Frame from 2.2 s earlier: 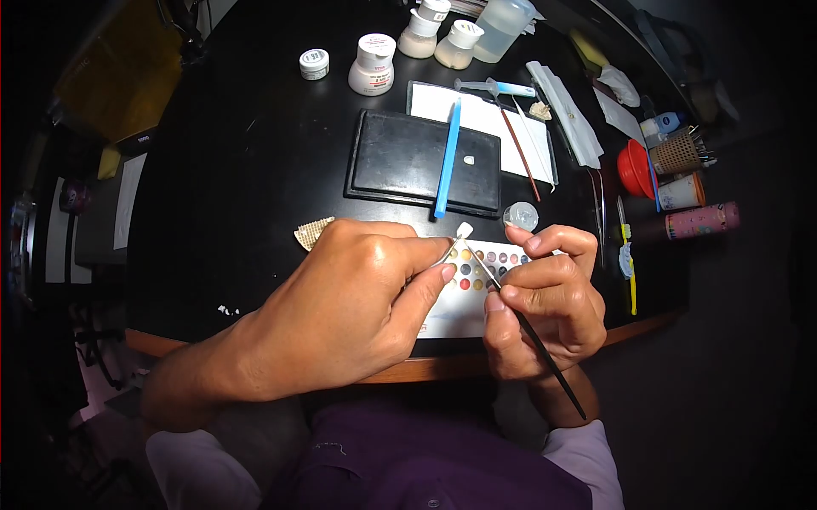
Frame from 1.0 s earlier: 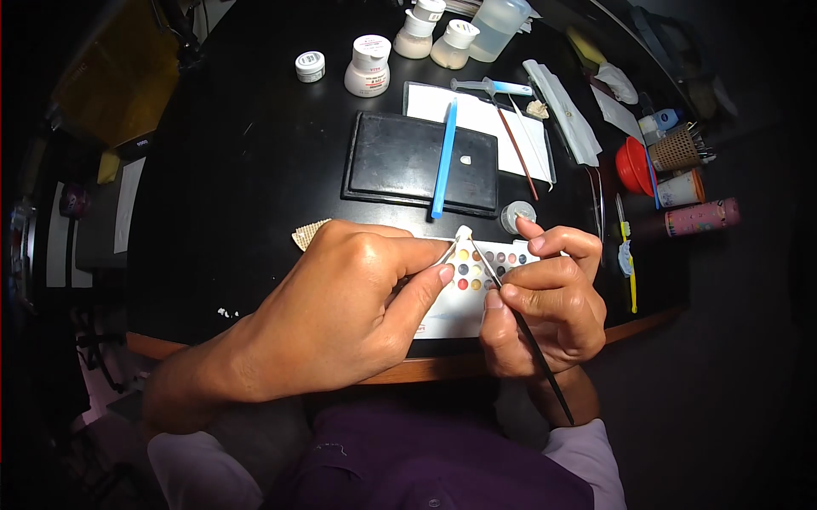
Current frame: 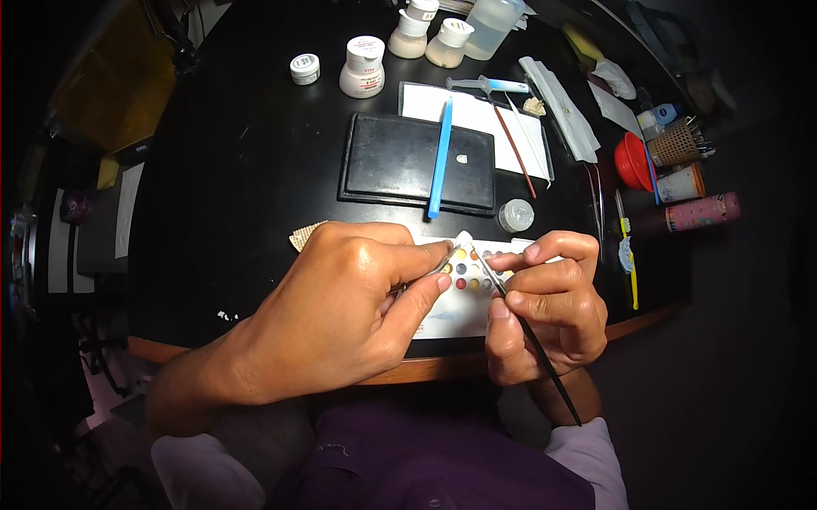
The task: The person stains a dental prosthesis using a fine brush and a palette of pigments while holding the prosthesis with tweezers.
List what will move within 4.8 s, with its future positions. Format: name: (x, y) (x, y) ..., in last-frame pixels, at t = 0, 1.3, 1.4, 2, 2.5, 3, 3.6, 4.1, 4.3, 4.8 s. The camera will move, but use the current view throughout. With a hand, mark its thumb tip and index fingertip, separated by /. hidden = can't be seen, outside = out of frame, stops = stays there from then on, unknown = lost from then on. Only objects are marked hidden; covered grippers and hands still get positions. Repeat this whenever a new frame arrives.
fine black-handled brush: (529, 331) (598, 226) (588, 228) (564, 236) (531, 266) (585, 275) (593, 294) (567, 283) (561, 288) (561, 289)
metal tweezers: (431, 270) (390, 264) (383, 257) (409, 218) (409, 198) (410, 197) (402, 193) (401, 204) stops
white dental crown: (463, 240) (433, 226) (430, 206) (429, 175) (424, 156) (423, 159) (418, 153) (427, 165) stops
small translucent open jar: (516, 215) (516, 215) (516, 215) (515, 216) (452, 255) (442, 250) (437, 241) (441, 248) stops
left hand: (437, 283)/(445, 256) (420, 273)/(423, 239) (400, 263)/(416, 230) (407, 276)/(400, 270) (424, 278)/(441, 233) (422, 279)/(449, 226) (403, 255)/(444, 210) (404, 262)/(448, 217) stops
right hand: (490, 296)/(508, 301) (572, 177)/(552, 187) (540, 196)/(553, 200) (514, 235)/(550, 210) (456, 285)/(506, 249) (563, 252)/(553, 239) (536, 287)/(551, 273) (496, 275)/(508, 265) stops

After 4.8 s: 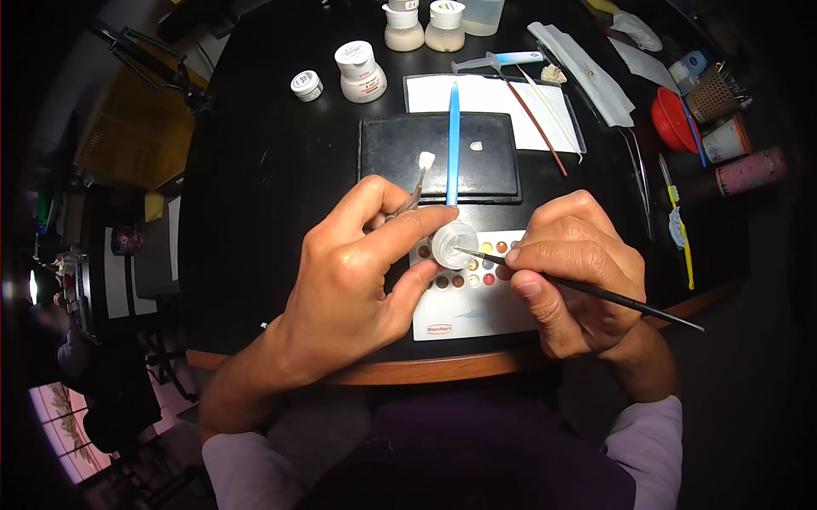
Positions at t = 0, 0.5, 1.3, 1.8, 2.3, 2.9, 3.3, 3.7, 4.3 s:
fine black-handled brush: (580, 287) (611, 260) (632, 261) (624, 294) (514, 326) (543, 340) (529, 334) (517, 329) (524, 324)
metal tweezers: (405, 208) (344, 144) (348, 181) (408, 262) (430, 282) (437, 292) stops
white dental crown: (426, 159) (351, 110) (359, 124) (423, 142) (393, 166) (420, 183) (424, 184) stops
small translucent open jar: (454, 245) (393, 171) (383, 163) stops
left hand: (419, 264)/(453, 211) (387, 200)/(379, 151) (366, 251)/(341, 218) (413, 220)/(419, 158) (414, 239)/(452, 204) (431, 253)/(470, 234) stops
right hand: (501, 279)/(512, 262) (559, 241)/(568, 227) (577, 241)/(590, 232) (575, 267)/(609, 264) (461, 302)/(490, 291) (499, 304)/(529, 298) (478, 292)/(510, 307) (474, 294)/(494, 298) (482, 288)/(503, 285)

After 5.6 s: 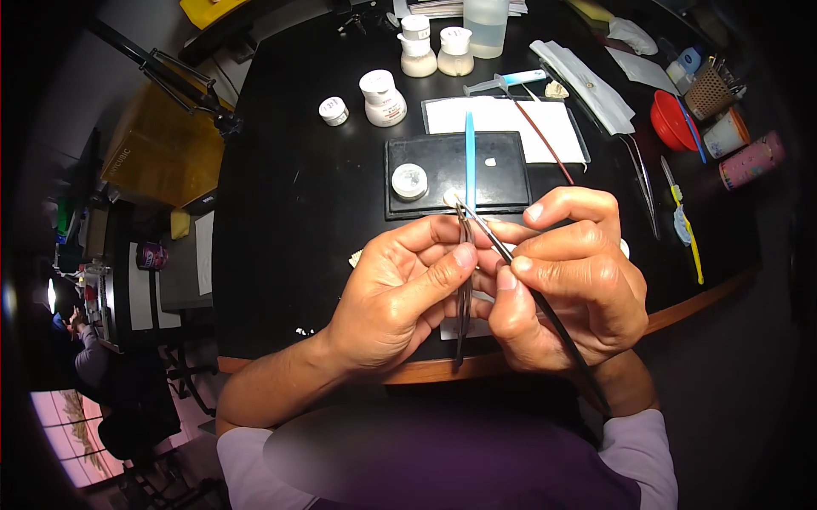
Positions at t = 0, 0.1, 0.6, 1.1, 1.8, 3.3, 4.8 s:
metal tweezers: (463, 286) (463, 286) (464, 287) (459, 292) (444, 292) hidden (449, 291)
left hand: (461, 250)/(493, 239) (460, 251)/(492, 240) (460, 251)/(489, 239) (459, 241)/(491, 241) (450, 229)/(490, 231) unknown

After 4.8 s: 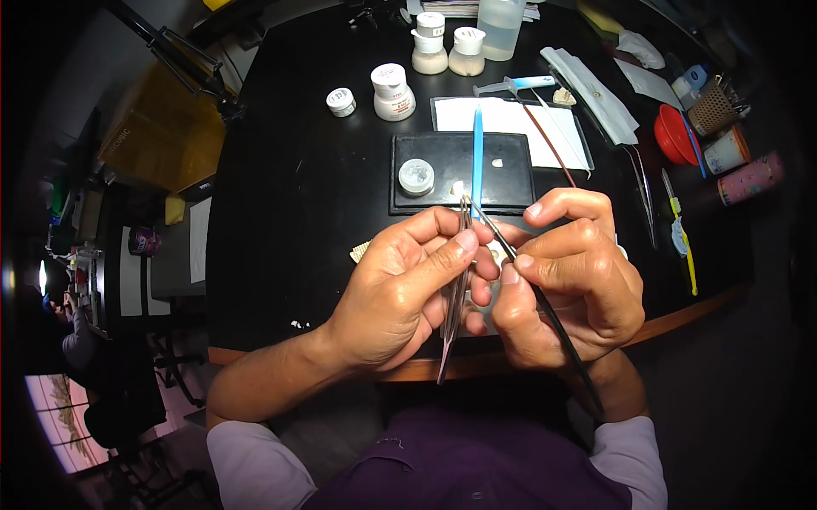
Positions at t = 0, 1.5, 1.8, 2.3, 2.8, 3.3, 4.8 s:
fine black-handled brush: (545, 305) (562, 298) (556, 296) (551, 302) (554, 303) (583, 304) (602, 268)
metal tweezers: (457, 288) (449, 283) (449, 281) (452, 283) (451, 288) (441, 279) (406, 241)
white dental crown: (458, 189) (460, 191) (463, 195) (464, 196) (461, 193) (465, 191) (476, 239)
left hand: (462, 230)/(480, 249) (458, 228)/(490, 241) (457, 231)/(492, 247) (458, 232)/(491, 250) (465, 229)/(491, 242) (463, 231)/(486, 219) (448, 239)/(471, 208)
right hand: (505, 269)/(524, 270) (524, 266)/(540, 265) (516, 260)/(530, 261) (513, 269)/(529, 268) (526, 267)/(538, 273) (548, 277)/(568, 260) (560, 263)/(560, 237)

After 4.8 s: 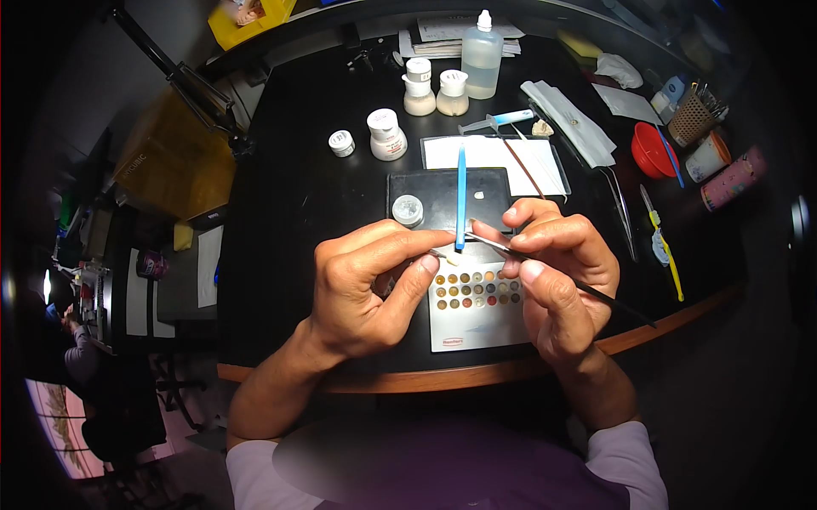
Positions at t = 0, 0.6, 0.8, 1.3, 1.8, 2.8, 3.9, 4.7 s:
fine black-handled brush: (558, 274) (583, 296) (580, 297) (576, 300) (575, 301) (574, 303) (561, 313) (553, 325)
metal tweezers: (396, 263) (417, 281) (418, 285) (418, 286) (417, 286) (418, 287) (415, 275) (414, 279)
white dental crown: (453, 259) (466, 289) (467, 294) (467, 294) (466, 296) (466, 297) (464, 278) (462, 282)
left hand: (430, 260)/(448, 234) (429, 282)/(460, 259) (429, 289)/(460, 263) (430, 290)/(458, 267) (430, 291)/(458, 268) (430, 290)/(458, 269) (430, 278)/(453, 252) (428, 279)/(453, 258)
right hand: (522, 273)/(519, 251) (541, 291)/(544, 287) (544, 296)/(547, 296) (535, 297)/(536, 298) (533, 302)/(533, 300) (533, 304)/(534, 299) (514, 301)/(535, 295) (507, 312)/(523, 309)

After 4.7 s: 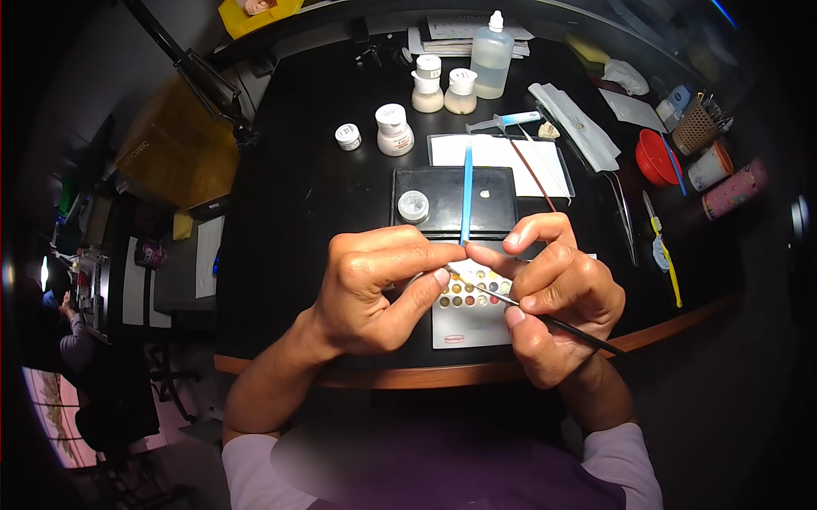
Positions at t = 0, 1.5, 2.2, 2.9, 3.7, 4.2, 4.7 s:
white dental crown: (468, 279) (468, 286) (467, 290) (468, 298) stops

